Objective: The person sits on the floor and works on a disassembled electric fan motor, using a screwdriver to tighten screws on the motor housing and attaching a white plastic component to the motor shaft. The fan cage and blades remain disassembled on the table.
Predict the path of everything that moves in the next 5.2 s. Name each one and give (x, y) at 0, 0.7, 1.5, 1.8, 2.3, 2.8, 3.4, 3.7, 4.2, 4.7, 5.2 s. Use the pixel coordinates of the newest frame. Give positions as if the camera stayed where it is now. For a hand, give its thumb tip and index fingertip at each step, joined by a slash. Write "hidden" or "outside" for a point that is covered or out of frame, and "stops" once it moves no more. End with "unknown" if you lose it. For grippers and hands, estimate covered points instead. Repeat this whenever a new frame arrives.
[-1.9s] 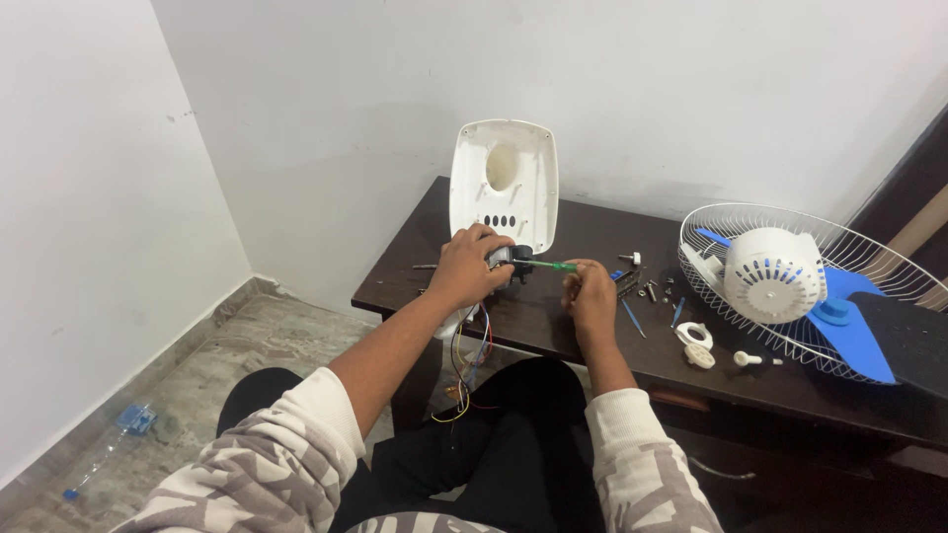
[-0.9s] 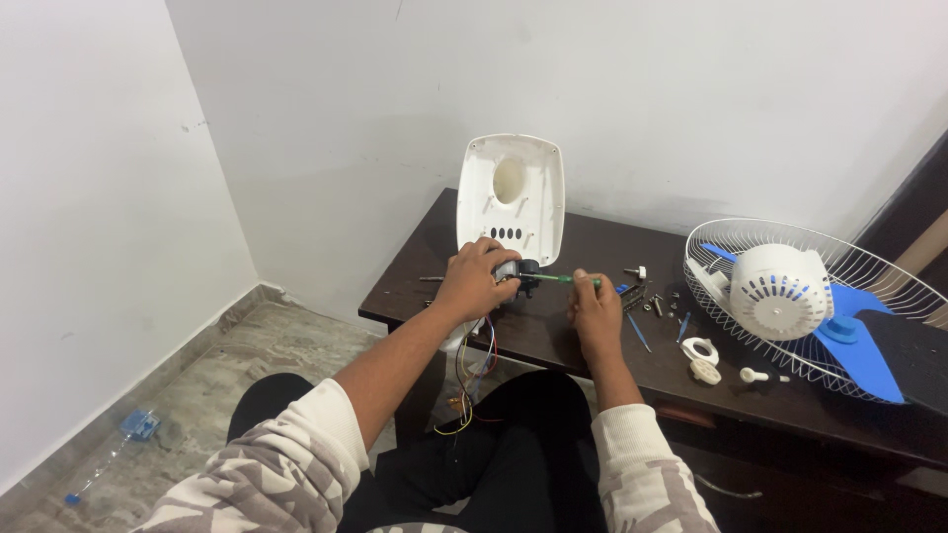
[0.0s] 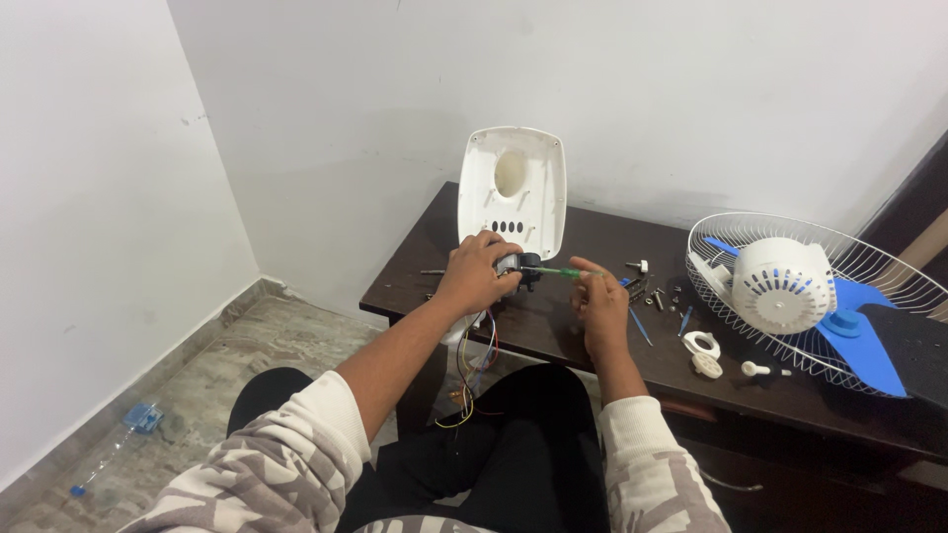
green screwdriver: (564, 272) (566, 273) (559, 278) (556, 279) (537, 304) (549, 310) (541, 306) stops
left hand: (516, 281)/(516, 252) (515, 280)/(517, 253) (514, 282)/(516, 254) (509, 282)/(518, 255) (511, 307)/(526, 275) (507, 308)/(524, 276) (504, 321)/(525, 280) stops
right hand: (584, 273)/(572, 260) (579, 274)/(579, 272) (570, 270)/(565, 280) (561, 270)/(563, 287) (532, 309)/(539, 300) (548, 317)/(548, 306) stops

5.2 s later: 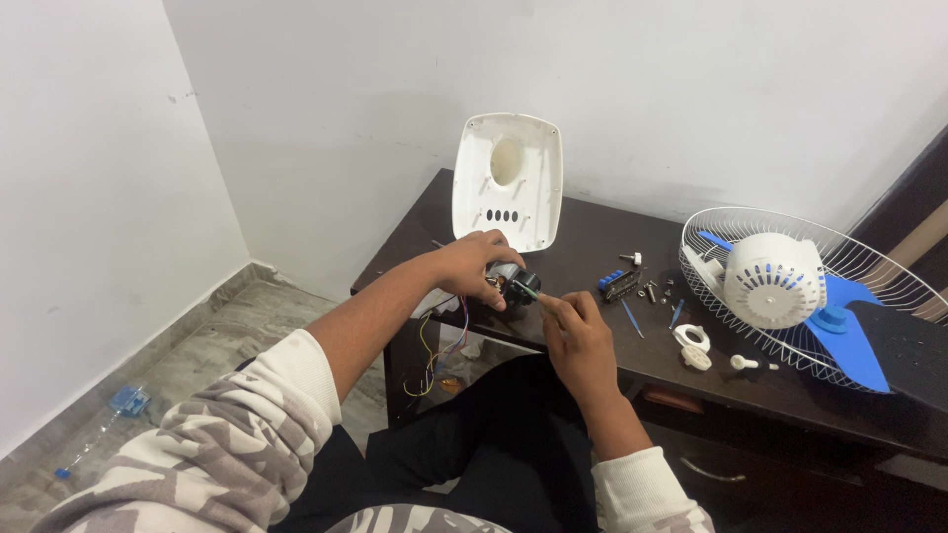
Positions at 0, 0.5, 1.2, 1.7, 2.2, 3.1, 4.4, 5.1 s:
green screwdriver: (536, 298) (538, 297) (537, 294) (537, 296) (536, 298) (537, 297) (569, 283) (569, 272)
left hand: (498, 313)/(519, 268) (497, 312)/(521, 268) (498, 310)/(521, 268) (497, 310)/(520, 267) (496, 309)/(519, 267) (498, 309)/(521, 267) (499, 312)/(525, 268) (519, 309)/(535, 240)
right hand: (542, 315)/(541, 297) (543, 313)/(540, 295) (543, 315)/(541, 297) (544, 313)/(543, 297) (544, 316)/(539, 300) (542, 311)/(542, 296) (575, 289)/(573, 286) (560, 286)/(564, 275)

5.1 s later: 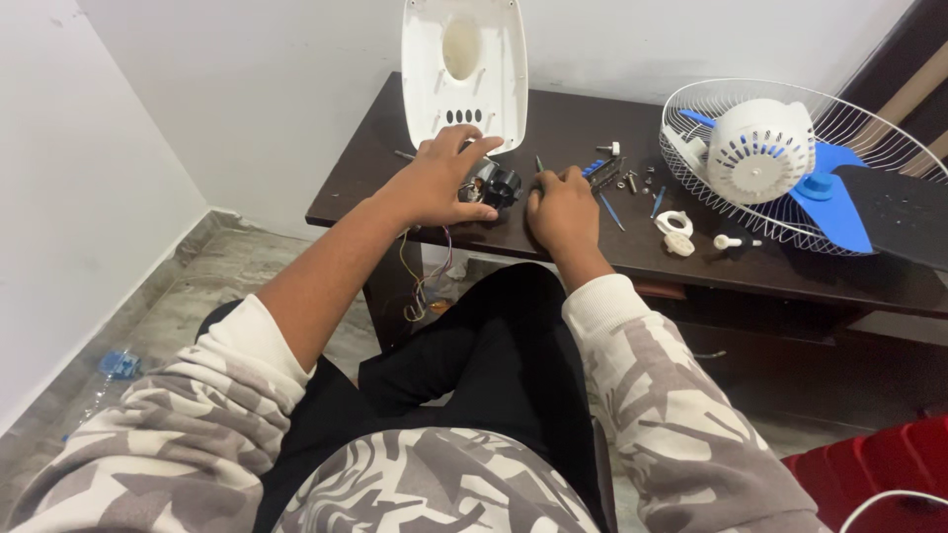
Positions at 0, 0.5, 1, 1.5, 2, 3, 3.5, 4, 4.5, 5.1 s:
left hand: (490, 222)/(498, 141) (698, 439)/(791, 411) outside (508, 367)/(513, 305) (203, 376)/(183, 364) (485, 304)/(494, 311) (443, 322)/(465, 322) (487, 339)/(526, 361) (445, 326)/(474, 381) (446, 345)/(512, 375)
right hand: (534, 193)/(537, 180) (531, 196)/(538, 187) (533, 194)/(550, 175) (530, 173)/(545, 157) (503, 223)/(522, 175) (526, 240)/(539, 218) (463, 366)/(466, 330) (459, 375)/(460, 325) (449, 406)/(442, 354) (448, 385)/(444, 375)

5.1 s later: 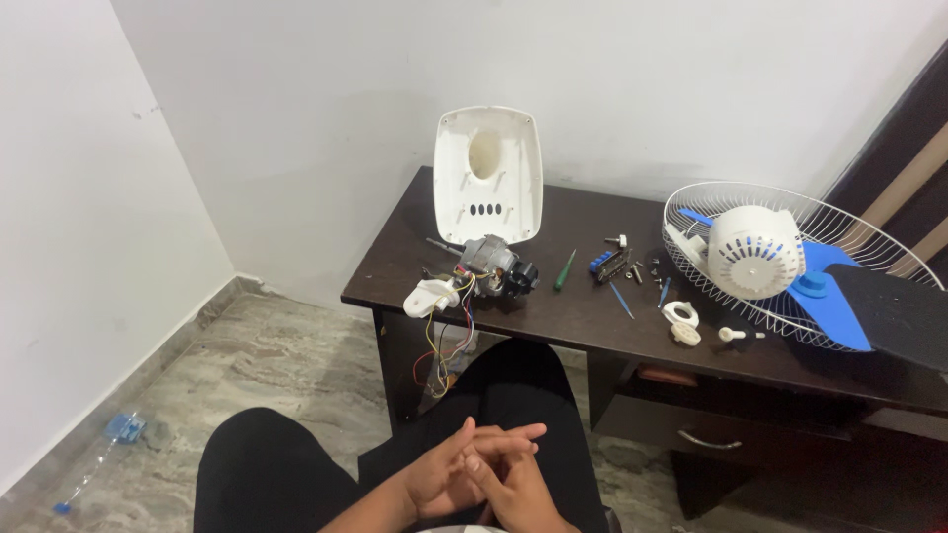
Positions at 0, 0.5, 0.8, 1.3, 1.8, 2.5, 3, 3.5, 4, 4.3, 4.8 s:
grey fan motor with wires: (492, 264) (492, 264) (492, 264) (492, 264) (492, 264) (490, 261) (492, 280) (496, 443) (507, 436) stops
left hand: (469, 418)/(528, 450) (490, 434)/(534, 449) (489, 433)/(528, 431) (502, 448)/(499, 386) (465, 325)/(448, 286) (505, 302)/(485, 236) (512, 322)/(479, 248) (432, 410)/(523, 405) (459, 394)/(523, 430) (473, 390)/(514, 415) (473, 392)/(519, 415)
right hand: (467, 457)/(463, 447) (475, 450)/(465, 451) (475, 447)/(463, 436) (501, 445)/(555, 389) (525, 432)/(567, 394) (531, 429)/(529, 413) (530, 426)/(529, 410) (575, 443)/(528, 419) (525, 470)/(525, 407) (518, 463)/(539, 408) (495, 472)/(536, 405)

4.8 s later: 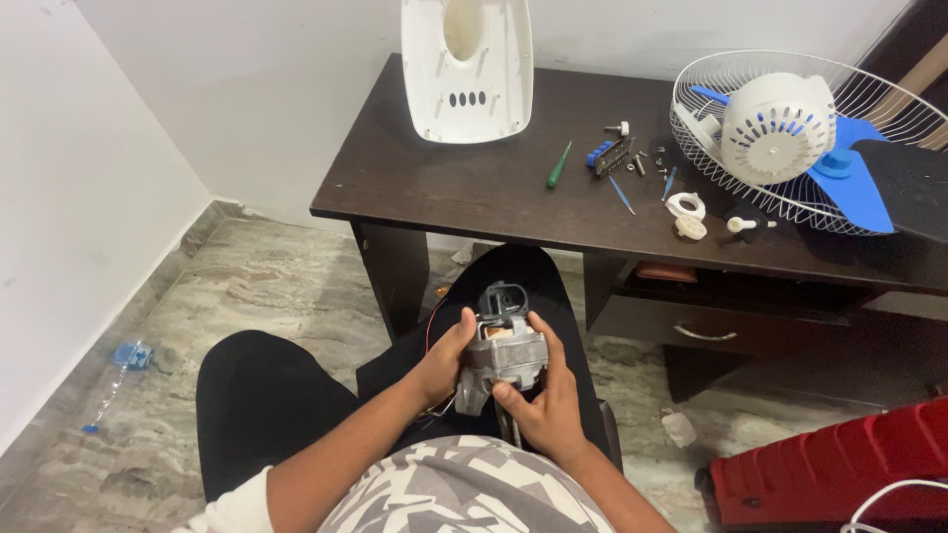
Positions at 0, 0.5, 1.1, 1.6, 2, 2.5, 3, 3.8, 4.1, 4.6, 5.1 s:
grey fan motor with wires: (507, 346) (488, 357) (473, 361) (466, 360) (464, 359) (471, 360) (479, 363) (492, 375) (494, 377) stops
white knob pin with black cover: (751, 225) (751, 225) (751, 225) (751, 225) (751, 225) (747, 230) (691, 278) (512, 365) (520, 366) stops
left hand: (464, 308)/(514, 329) (449, 301)/(501, 323) (435, 293)/(492, 326) (441, 295)/(487, 327) (446, 301)/(487, 326) (448, 296)/(484, 318) (443, 290)/(485, 312) (463, 301)/(516, 311) (458, 308)/(521, 313) (471, 327)/(522, 316) (479, 335)/(522, 317)
right hand: (490, 387)/(531, 317) (466, 406)/(518, 329) (543, 363)/(568, 312) (670, 321)/(686, 285) (719, 228)/(790, 220) (713, 224)/(765, 222) (667, 307)/(705, 276) (509, 411)/(523, 357) (514, 401)/(530, 356) (522, 391)/(534, 345) (518, 390)/(534, 349)

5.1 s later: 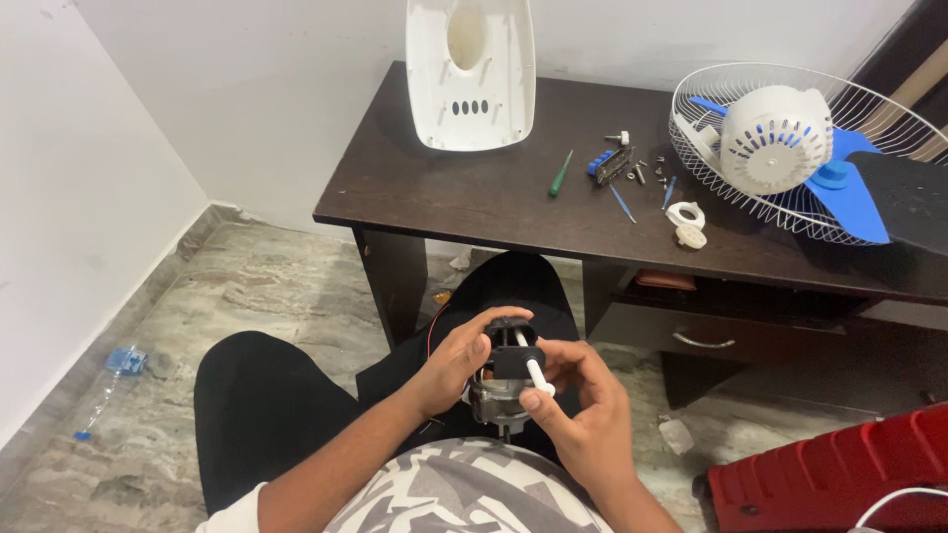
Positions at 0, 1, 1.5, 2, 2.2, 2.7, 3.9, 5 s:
grey fan motor with wires: (502, 385) (500, 364) (490, 360) (484, 352) (467, 347) (454, 361) (457, 362) (455, 373)
white knob pin with black cover: (530, 363) (511, 319) (499, 311) (490, 304) (472, 295) (463, 316) (457, 315) (460, 323)
left hand: (485, 337)/(526, 320) (486, 326)/(509, 308) (476, 320)/(502, 304) (466, 313)/(488, 309) (451, 304)/(475, 310) (446, 312)/(475, 306) (438, 326)/(461, 309) (444, 332)/(468, 320)
right hand: (523, 392)/(539, 351) (547, 339)/(515, 321) (519, 356)/(510, 323) (516, 359)/(509, 327) (511, 360)/(508, 326) (504, 360)/(495, 344) (512, 360)/(502, 342) (652, 172)/(655, 151)

